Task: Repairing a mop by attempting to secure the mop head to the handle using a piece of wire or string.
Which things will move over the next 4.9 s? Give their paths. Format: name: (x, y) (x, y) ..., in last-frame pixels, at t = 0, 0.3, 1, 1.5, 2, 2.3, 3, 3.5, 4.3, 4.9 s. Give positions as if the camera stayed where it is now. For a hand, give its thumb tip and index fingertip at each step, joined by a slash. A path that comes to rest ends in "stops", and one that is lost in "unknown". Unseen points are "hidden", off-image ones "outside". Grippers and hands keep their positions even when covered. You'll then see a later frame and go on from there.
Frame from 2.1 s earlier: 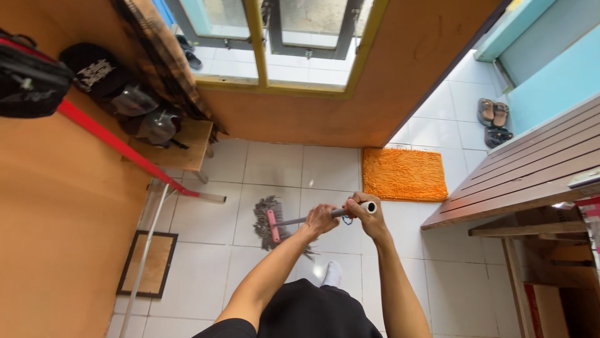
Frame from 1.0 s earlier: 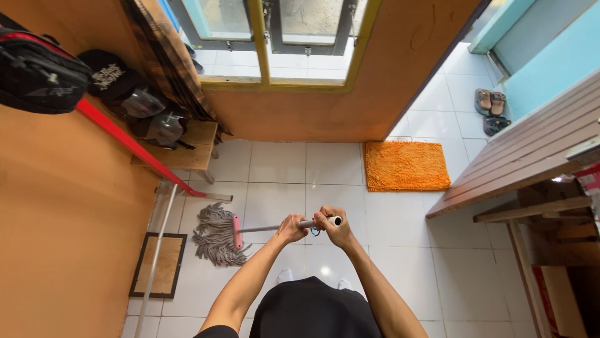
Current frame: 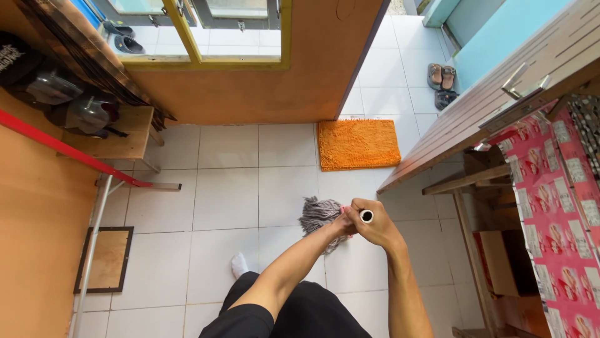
string mop with gray handle and pink clamp: (333, 216) (330, 214) (215, 231) (141, 258) (136, 267) (159, 273) (272, 277) (324, 257) (219, 276) (130, 310)
left hand: (365, 223)/(361, 225) (362, 219)/(362, 218) (274, 219)/(276, 215) (205, 244)/(209, 242) (197, 253)/(202, 253) (216, 256)/(224, 255) (316, 261)/(324, 262) (356, 268)/(355, 264) (274, 261)/(280, 264) (200, 291)/(208, 287)
right hand: (344, 208)/(357, 219) (352, 207)/(358, 218) (272, 203)/(278, 214) (198, 229)/(209, 238) (183, 247)/(195, 257) (200, 255)/(216, 264) (311, 269)/(325, 282) (327, 274)/(336, 283) (264, 275)/(273, 282) (200, 291)/(209, 303)

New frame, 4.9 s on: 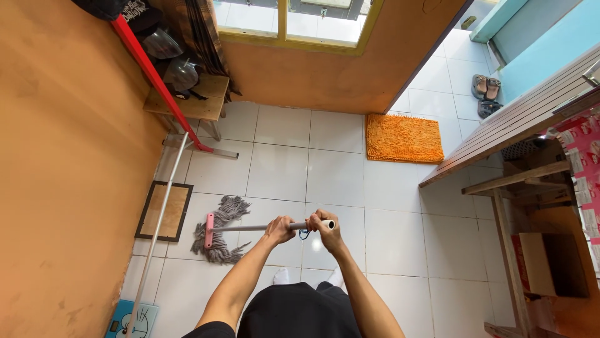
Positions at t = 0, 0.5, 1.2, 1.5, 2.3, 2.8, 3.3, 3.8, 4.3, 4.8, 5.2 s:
string mop with gray handle and pink clamp: (242, 228) (256, 239) (380, 261) (414, 260) (358, 270) (253, 281) (233, 302) (288, 324) (386, 332) (428, 327) outside
left hand: (290, 230)/(295, 228) (299, 236)/(301, 238) (408, 256)/(410, 255) (440, 262)/(439, 260) (393, 264)/(402, 265) (301, 271)/(302, 268) (282, 285)/(282, 288) (332, 301)/(330, 304) (417, 315)/(419, 313) (450, 326)/(445, 324) (425, 335)/(427, 333)
right hand: (313, 214)/(319, 226) (321, 222)/(329, 235) (433, 250)/(447, 265) (446, 254)/(463, 271) (419, 269)/(422, 278) (320, 265)/(325, 277) (297, 289)/(306, 301) (354, 318)/(367, 331) outside outside outside

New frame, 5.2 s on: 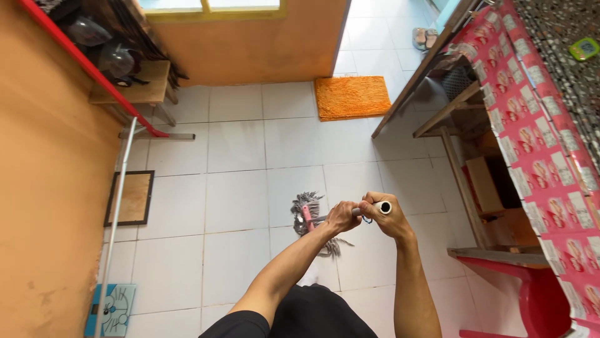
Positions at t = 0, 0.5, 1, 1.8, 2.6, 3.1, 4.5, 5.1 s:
string mop with gray handle and pink clamp: (317, 219) (224, 247) (176, 276) (256, 278) (354, 263) (309, 277) (190, 337) (311, 331)
left hand: (356, 216)/(358, 215) (275, 231)/(279, 232) (226, 257)/(238, 254) (297, 257)/(301, 259) (383, 263)/(381, 259) (351, 267)/(357, 266) (245, 309)/(249, 310) (353, 306)/(356, 302)
right hand: (360, 202)/(370, 214) (280, 219)/(287, 230) (224, 252)/(236, 263) (293, 263)/(309, 276) (374, 265)/(385, 276) (361, 274)/(370, 283) (234, 333)/outside (355, 330)/outside

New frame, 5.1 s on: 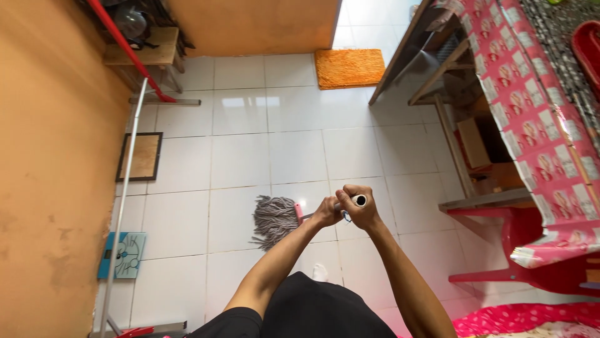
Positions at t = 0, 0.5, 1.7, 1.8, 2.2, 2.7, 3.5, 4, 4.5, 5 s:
string mop with gray handle and pink clamp: (305, 217) (354, 199) (204, 258) (190, 264) (179, 275) (221, 287) (363, 276) (344, 283) (235, 294) (182, 306)
left hand: (341, 210)/(345, 207) (386, 209)/(383, 208) (254, 234)/(256, 236) (241, 239)/(244, 242) (230, 250)/(233, 252) (272, 259)/(272, 263) (388, 264)/(386, 265) (379, 274)/(376, 276) (289, 275)/(294, 275) (237, 285)/(242, 285)
right hand: (339, 191)/(352, 206) (374, 190)/(385, 202) (247, 226)/(259, 235) (234, 231)/(247, 241) (221, 243)/(237, 253) (276, 255)/(290, 267) (382, 275)/(404, 286) (386, 288)/(396, 297) (295, 287)/(300, 295) (235, 294)/(245, 304)

